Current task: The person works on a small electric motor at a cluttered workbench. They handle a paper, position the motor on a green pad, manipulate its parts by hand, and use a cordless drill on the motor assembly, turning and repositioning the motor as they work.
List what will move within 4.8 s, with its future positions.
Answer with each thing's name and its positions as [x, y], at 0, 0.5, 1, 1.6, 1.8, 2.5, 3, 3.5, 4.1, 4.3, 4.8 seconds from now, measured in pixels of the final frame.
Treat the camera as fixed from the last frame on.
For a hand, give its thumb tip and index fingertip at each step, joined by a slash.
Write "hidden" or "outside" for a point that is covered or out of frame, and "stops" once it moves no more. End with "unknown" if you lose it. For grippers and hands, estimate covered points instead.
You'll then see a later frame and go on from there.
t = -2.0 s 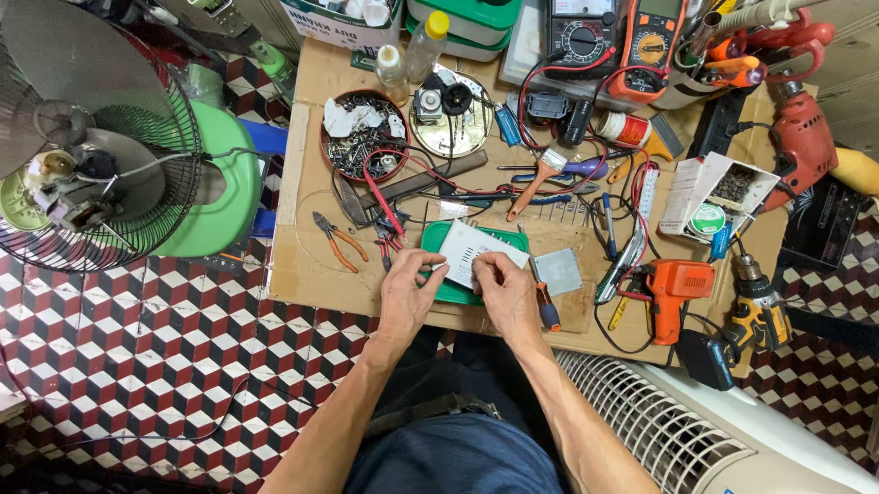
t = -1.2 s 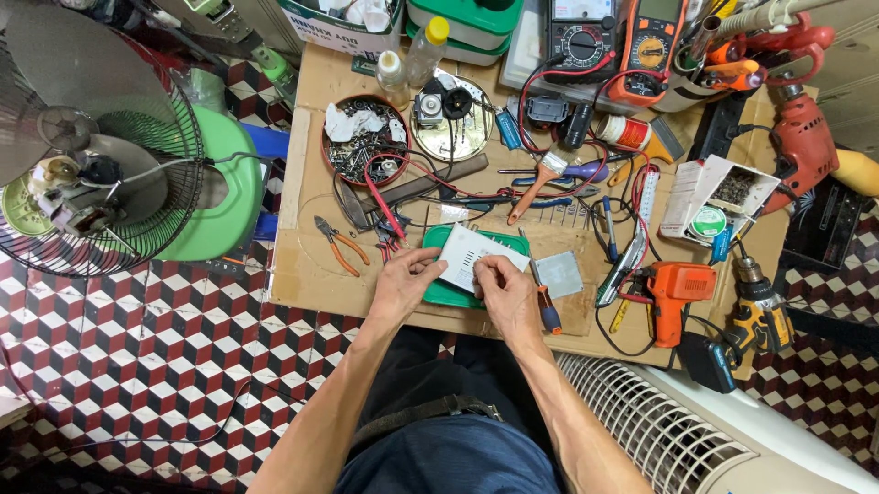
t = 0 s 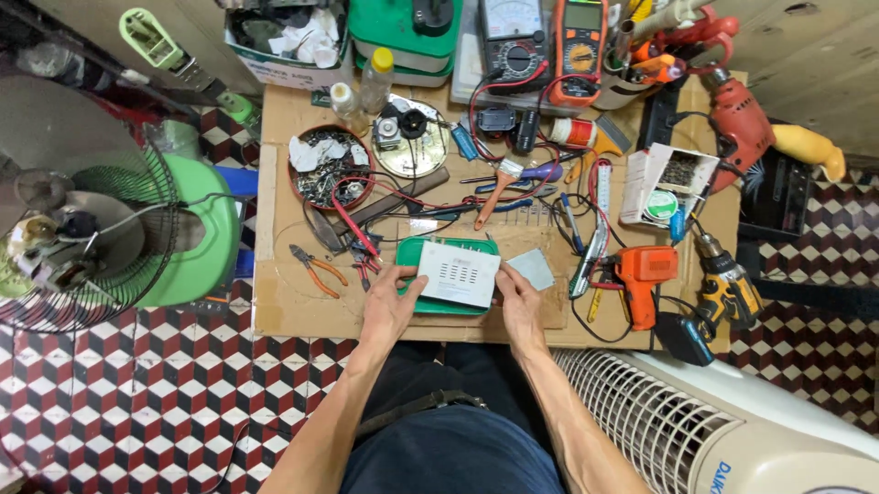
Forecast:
white rectangular electronic box: [457, 274] [460, 276] [489, 266] [449, 247] [395, 208] outside outside outside stops
left hand: [424, 280]/[413, 271] [426, 287]/[423, 271] [443, 308]/[446, 275] [430, 261]/[423, 239] [356, 221]/[344, 206] outside outside outside [503, 230]/[548, 232] [478, 275]/[485, 257] [285, 339]/[302, 325]
right hand: [501, 273]/[497, 263] [497, 285]/[499, 261] [551, 239]/[506, 228] [489, 246]/[476, 221] [434, 210]/[424, 201] outside outside [429, 129]/[427, 128] [563, 234]/[565, 215] [495, 264]/[502, 235] [374, 326]/[371, 286]

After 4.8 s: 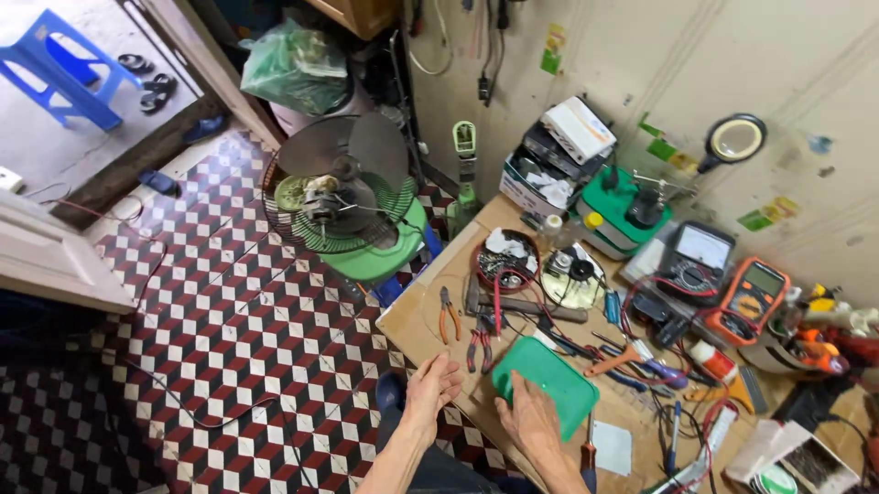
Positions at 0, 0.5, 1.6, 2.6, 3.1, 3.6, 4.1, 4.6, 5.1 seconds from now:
small electric fan motor with grey cord: [324, 200] [324, 200] [319, 201] [434, 243] [574, 359] [582, 405] [579, 432] [577, 431] [588, 426]
left hand: [442, 355]/[450, 356] [308, 221]/[293, 231] [324, 199]/[316, 205] [424, 236]/[429, 227] [579, 382]/[564, 336] [571, 427]/[587, 382] [555, 420]/[610, 419] [557, 424]/[631, 402] [593, 475]/[613, 393]
right hand: [499, 399]/[515, 369] [366, 291]/[383, 277] [356, 268]/[376, 265] [441, 307]/[449, 307] [486, 426]/[482, 414] outside/[493, 485] outside/[579, 489] [613, 460]/[607, 452] outside

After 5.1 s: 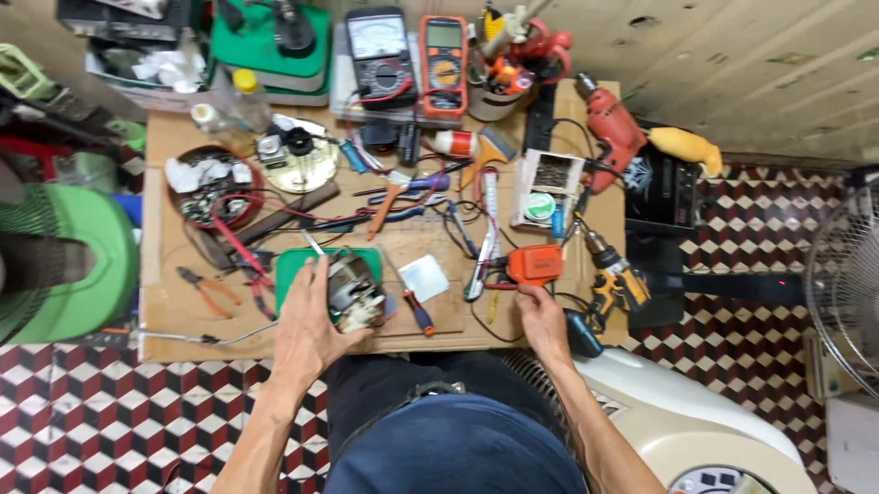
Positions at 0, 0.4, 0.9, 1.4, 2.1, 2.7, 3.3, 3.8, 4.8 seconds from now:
small electric fan motor with grey cord: [353, 291] [350, 276] [354, 267] [345, 276] stops
left hand: [368, 332]/[322, 255] [385, 305]/[320, 246] [391, 290]/[297, 257] [264, 263]/[274, 263] [278, 352]/[284, 344] [252, 284]/[254, 264] [255, 277]/[260, 265] [280, 284]/[281, 269] [289, 277]/[284, 271]
right hand: [517, 299]/[515, 292] [621, 303]/[629, 301] [594, 283]/[601, 288] [503, 303]/[508, 292] [322, 289]/[396, 265] [319, 288]/[385, 251] stops

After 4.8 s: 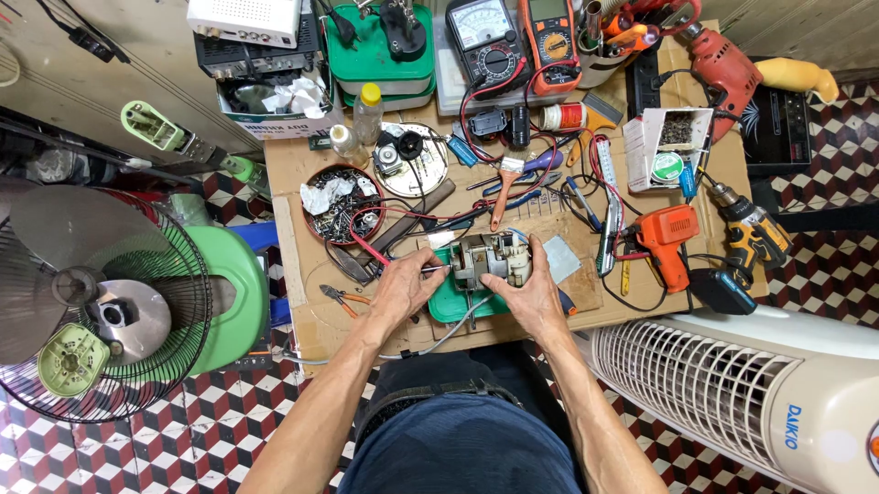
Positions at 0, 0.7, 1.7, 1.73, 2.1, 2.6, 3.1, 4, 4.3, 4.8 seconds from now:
small electric fan motor with grey cord: [490, 261] [489, 259] [490, 259] [490, 259] [489, 259] [488, 260] [488, 262] [488, 245] stops
left hand: [447, 273]/[436, 267] [444, 272]/[434, 266] [445, 270]/[439, 266] [445, 270]/[439, 266] [443, 273]/[437, 266] [444, 272]/[437, 267] [442, 273]/[434, 268] [438, 259]/[432, 257] stops
right hand: [483, 279]/[532, 236] [483, 278]/[535, 236] [483, 279]/[534, 236] [483, 279]/[534, 236] [482, 279]/[534, 237] [481, 278]/[534, 236] [481, 279]/[536, 237] [479, 262]/[537, 220] [478, 256]/[537, 215] [478, 253]/[537, 214]

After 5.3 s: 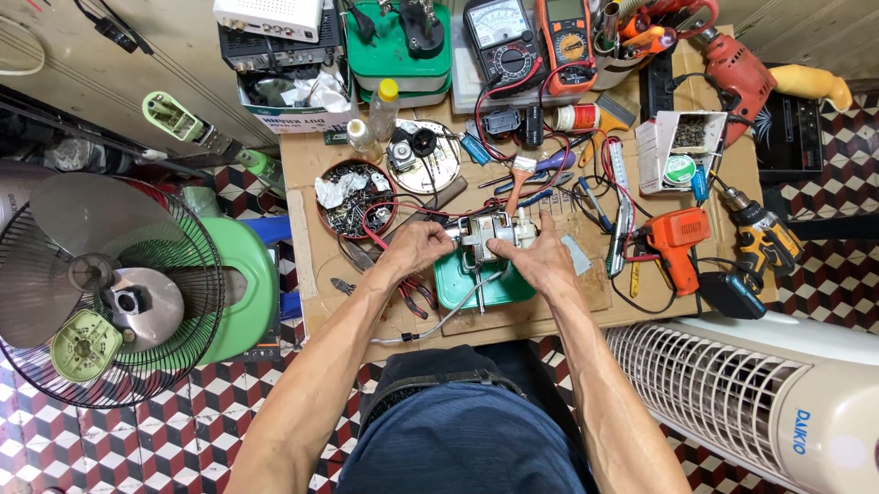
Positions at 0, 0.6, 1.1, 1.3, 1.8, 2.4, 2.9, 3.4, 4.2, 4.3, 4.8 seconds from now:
right hand: [490, 247]/[547, 213] [489, 249]/[547, 215] [490, 247]/[547, 216] [490, 248]/[547, 216] [491, 248]/[548, 216] [490, 249]/[547, 216] [490, 250]/[547, 217] [489, 250]/[546, 218] [489, 250]/[545, 218] [489, 250]/[545, 218] [503, 272]/[553, 233]

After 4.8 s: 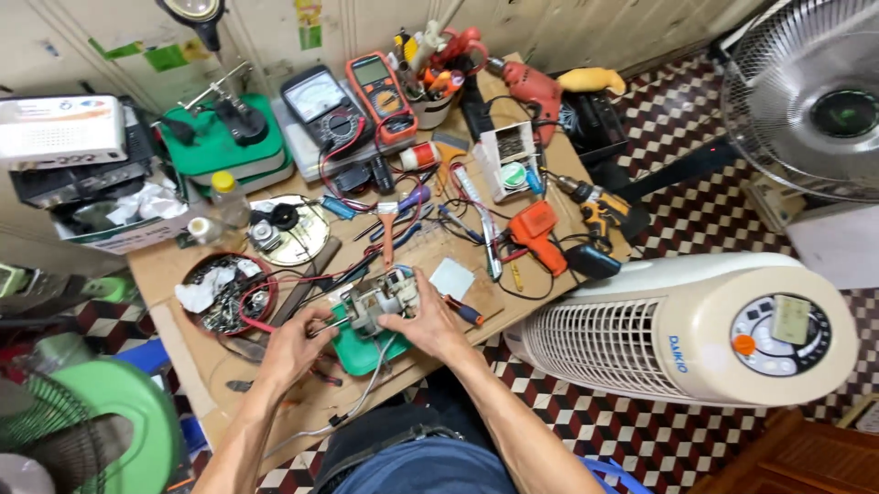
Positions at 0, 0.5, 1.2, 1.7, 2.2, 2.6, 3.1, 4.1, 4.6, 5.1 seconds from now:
yellow and black cordless drill: [599, 210] [599, 210] [599, 210] [591, 200] [599, 204] [644, 178] [534, 210] [506, 218] [497, 233] [492, 239]
left hand: [334, 331]/[332, 317] [324, 326]/[319, 327] [347, 324]/[338, 316] [414, 285]/[338, 314] [415, 284]/[340, 312] [420, 287]/[344, 311] [420, 286]/[335, 319] [421, 291]/[347, 310] [418, 289]/[348, 306] [417, 290]/[349, 301]
right hand: [383, 321]/[420, 266] [509, 282]/[520, 256] [495, 262]/[486, 243] [581, 218]/[602, 213] [582, 223]/[588, 223] [621, 213]/[628, 200] [526, 233]/[516, 220] [503, 235]/[486, 233] [496, 252]/[480, 253] [490, 259]/[475, 262]

